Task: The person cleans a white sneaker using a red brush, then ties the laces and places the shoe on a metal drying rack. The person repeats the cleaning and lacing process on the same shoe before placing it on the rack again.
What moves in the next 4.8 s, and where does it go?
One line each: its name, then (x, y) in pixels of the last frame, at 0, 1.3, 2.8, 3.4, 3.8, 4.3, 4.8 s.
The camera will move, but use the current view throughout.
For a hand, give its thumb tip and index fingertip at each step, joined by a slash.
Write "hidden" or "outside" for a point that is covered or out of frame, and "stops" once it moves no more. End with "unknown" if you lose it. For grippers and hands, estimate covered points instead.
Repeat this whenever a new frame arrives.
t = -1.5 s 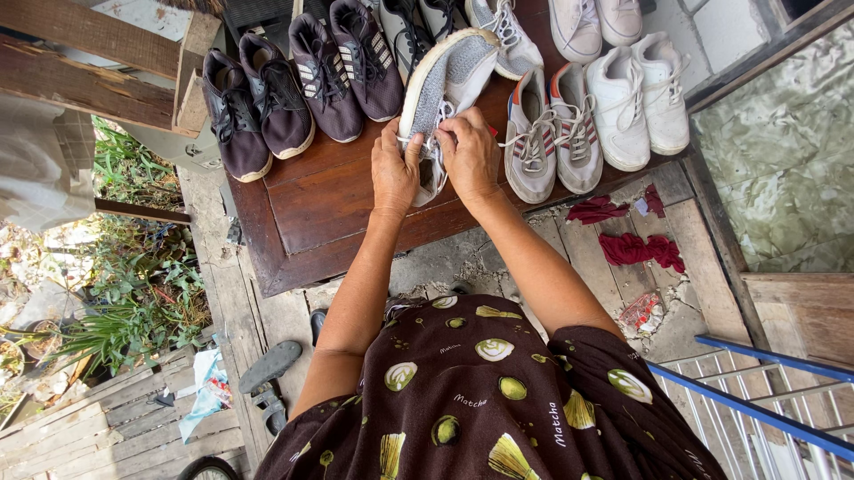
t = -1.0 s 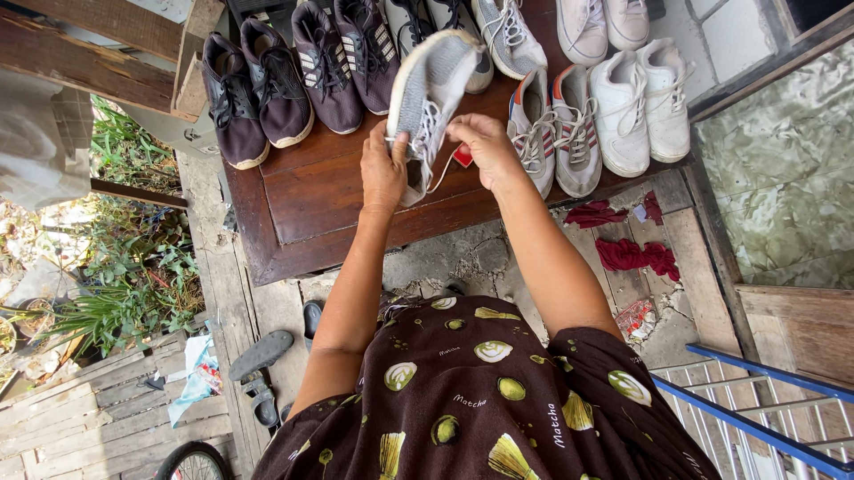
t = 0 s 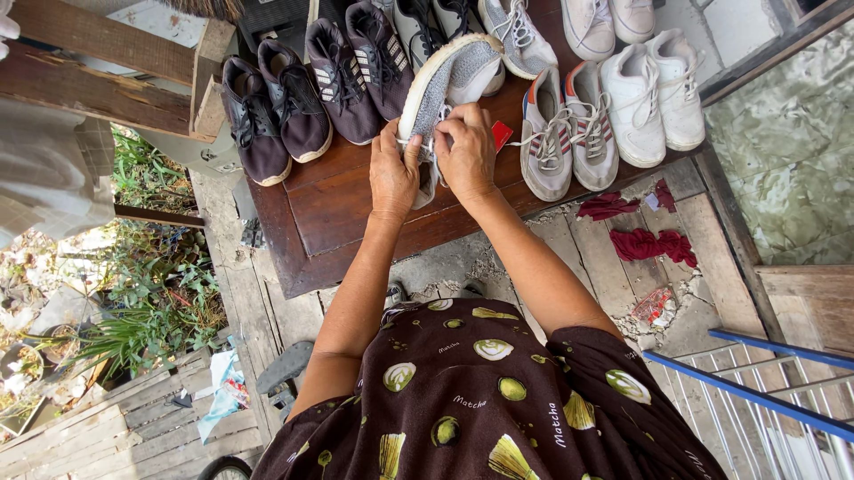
white and grey knit sneaker: (443, 104) (432, 114) (419, 148) (411, 149) (406, 150) (413, 163) (412, 158)
left hand: (418, 136)/(398, 119) (396, 132)/(388, 116) (403, 169)/(398, 162) (389, 124)/(393, 126) (353, 86)/(327, 50) (395, 173)/(381, 180) (391, 156)/(391, 161)
right hand: (438, 135)/(442, 131) (441, 122)/(456, 110) (418, 188)/(423, 188) (480, 148)/(484, 143) (531, 83)/(543, 79) (424, 177)/(435, 184) (459, 164)/(458, 167)

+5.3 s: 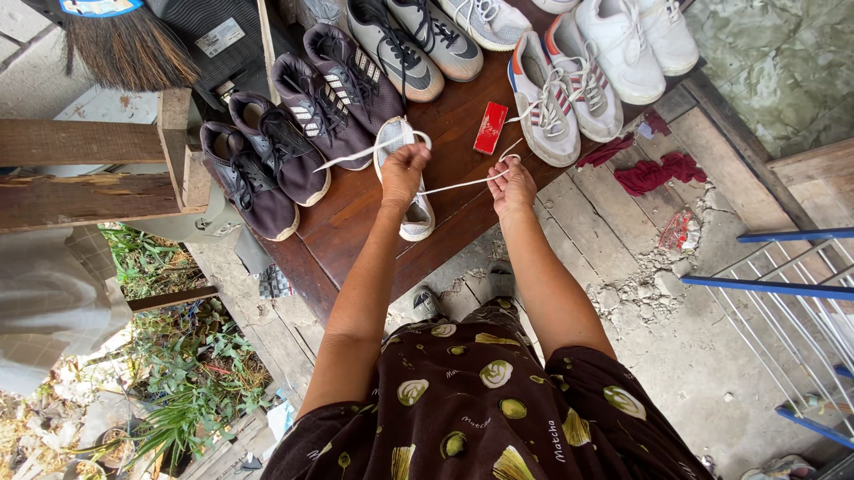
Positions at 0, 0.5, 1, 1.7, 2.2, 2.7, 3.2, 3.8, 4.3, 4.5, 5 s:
white and grey knit sneaker: (404, 176) (407, 182) (404, 180) (404, 179) (410, 177) (417, 174) (417, 178) (421, 172) (423, 175) (424, 177) (422, 184)
left hand: (423, 153)/(422, 150) (399, 190)/(378, 176) (391, 200)/(369, 182) (412, 187)/(413, 175) (383, 165)/(387, 169) (368, 185)/(355, 174) (411, 201)/(406, 199) (399, 172)/(408, 182) (418, 178)/(416, 162) (419, 184)/(414, 171) (414, 190)/(385, 155)
right hand: (515, 157)/(507, 158) (426, 148)/(422, 142) (403, 181)/(398, 184) (422, 169)/(423, 168) (441, 149)/(442, 145) (470, 161)/(473, 147) (436, 192)/(441, 190) (455, 160)/(452, 163) (446, 167)/(441, 154) (437, 173)/(435, 161) (419, 181)/(416, 152)

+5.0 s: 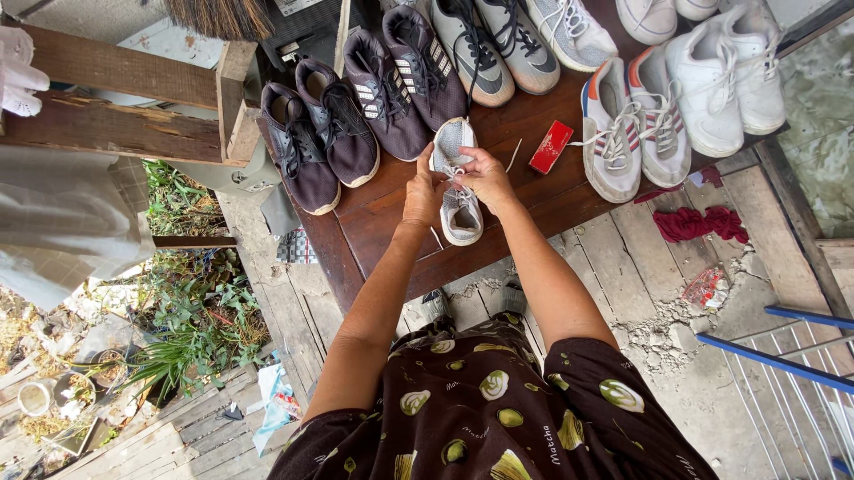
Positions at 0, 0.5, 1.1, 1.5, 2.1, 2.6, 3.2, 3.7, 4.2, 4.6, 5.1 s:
white and grey knit sneaker: (456, 180) (457, 175) (461, 169) (463, 164) (459, 160) (455, 161) (455, 165) (458, 168) (498, 167) (548, 172) (604, 141)
left hand: (448, 185)/(427, 145) (456, 182)/(454, 167) (463, 170)/(461, 168) (448, 157)/(448, 161) (408, 169)/(398, 172) (403, 173)/(393, 166) (407, 161)/(408, 151) (454, 175)/(436, 165) (484, 156)/(474, 150) (533, 154)/(537, 150) (580, 131)/(585, 131)
right hand: (455, 177)/(458, 148) (465, 170)/(469, 154) (473, 164)/(476, 155) (495, 159)/(499, 152) (521, 159)/(532, 154) (519, 156)/(529, 145) (507, 155)/(513, 141) (470, 185)/(480, 171) (515, 180)/(520, 172) (580, 154)/(585, 141) (611, 197)/(633, 154)

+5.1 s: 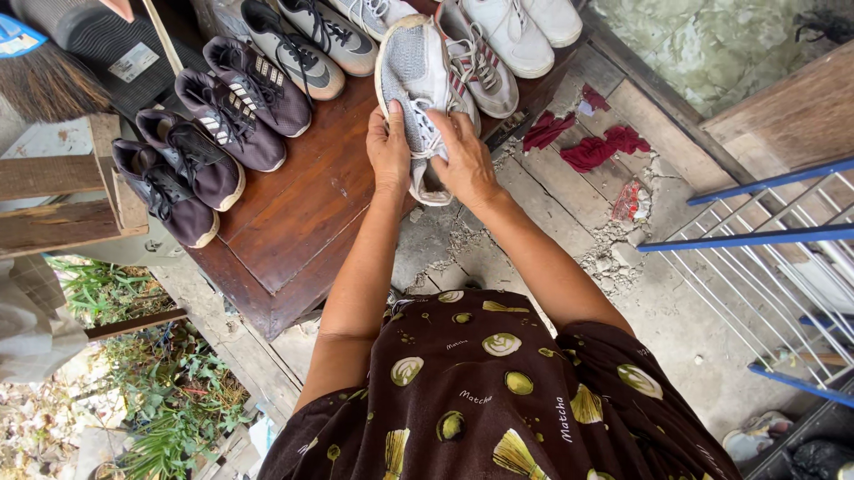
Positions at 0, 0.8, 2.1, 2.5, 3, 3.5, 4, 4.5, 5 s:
white and grey knit sneaker: (418, 107) (438, 130) (389, 130) (351, 104) (355, 110) (374, 153) (374, 161) (365, 148) (367, 146)
left hand: (392, 104)/(400, 103) (412, 119)/(412, 104) (364, 118)/(365, 118) (324, 98)/(324, 98) (330, 113)/(329, 114) (368, 190)/(343, 104) (367, 209)/(359, 136) (359, 179)/(341, 112) (362, 177)/(338, 118)
right hand: (437, 153)/(431, 109) (461, 96)/(473, 73) (405, 115)/(411, 108) (409, 154)/(416, 137) (401, 145)/(411, 133) (405, 152)/(409, 145) (406, 150)/(415, 142) (407, 159)/(416, 142) (404, 151)/(409, 147)

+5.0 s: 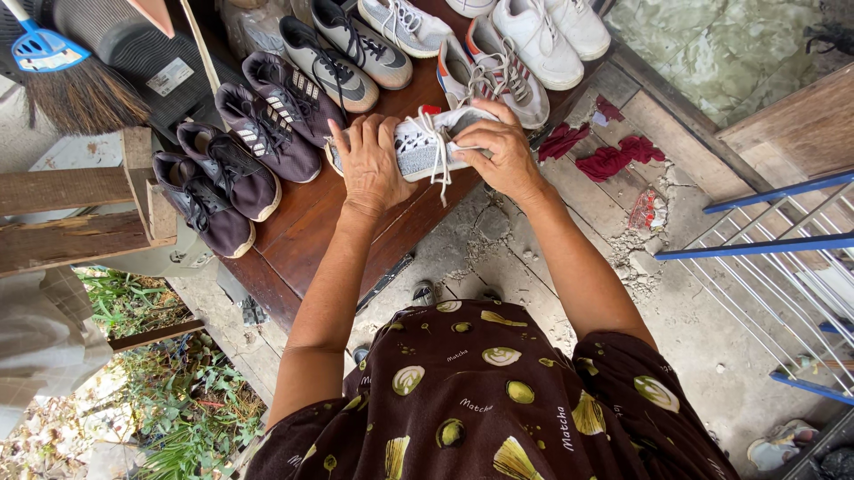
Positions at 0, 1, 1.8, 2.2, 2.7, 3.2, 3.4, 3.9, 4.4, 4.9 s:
white and grey knit sneaker: (416, 145) (411, 152) (472, 163) (538, 166) (611, 186) (670, 194) (693, 195) (718, 210) (712, 209) (804, 230)
left hand: (411, 176)/(391, 118) (403, 181)/(394, 122) (452, 183)/(468, 126) (510, 188)/(534, 128) (575, 198)/(611, 150) (633, 210)/(672, 163) (648, 221)/(686, 164) (671, 221)/(733, 174) (669, 211)/(733, 176) (740, 262)/(787, 225)
right hand: (457, 148)/(461, 145) (465, 121)/(475, 116) (523, 154)/(524, 148) (599, 171)/(605, 164) (633, 195)/(644, 193) (712, 192)/(720, 179) (758, 201)/(773, 194) (775, 220)/(782, 218) (752, 244)/(772, 231) (802, 293)/(810, 290)

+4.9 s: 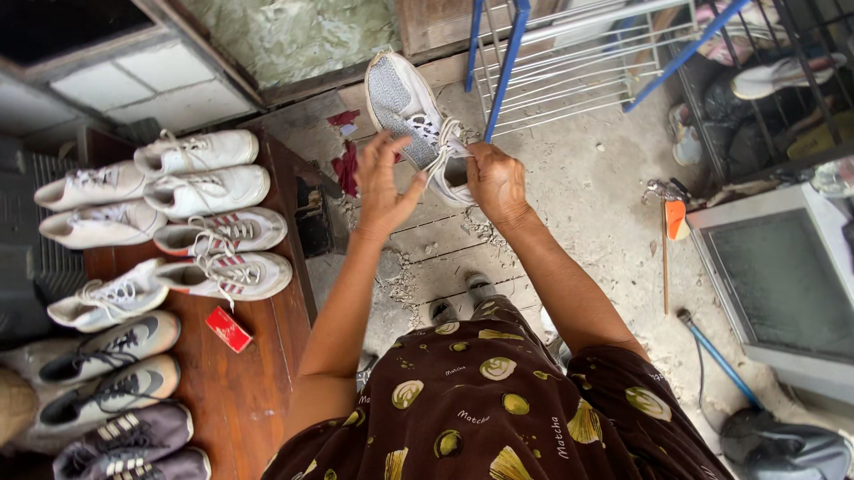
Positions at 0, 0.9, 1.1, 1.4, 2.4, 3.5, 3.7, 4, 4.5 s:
white and grey knit sneaker: (419, 128) (501, 125) (517, 115) (548, 89) outside outside outside outside outside
left hand: (425, 179)/(407, 138) (509, 170)/(496, 149) (517, 156)/(508, 138) (537, 131)/(534, 115) (615, 27)/(615, 5) outside outside outside outside
right hand: (469, 156)/(470, 150) (534, 158)/(535, 155) (549, 149)/(550, 147) (572, 134)/(573, 125) (654, 12)/(661, 4) outside outside outside outside

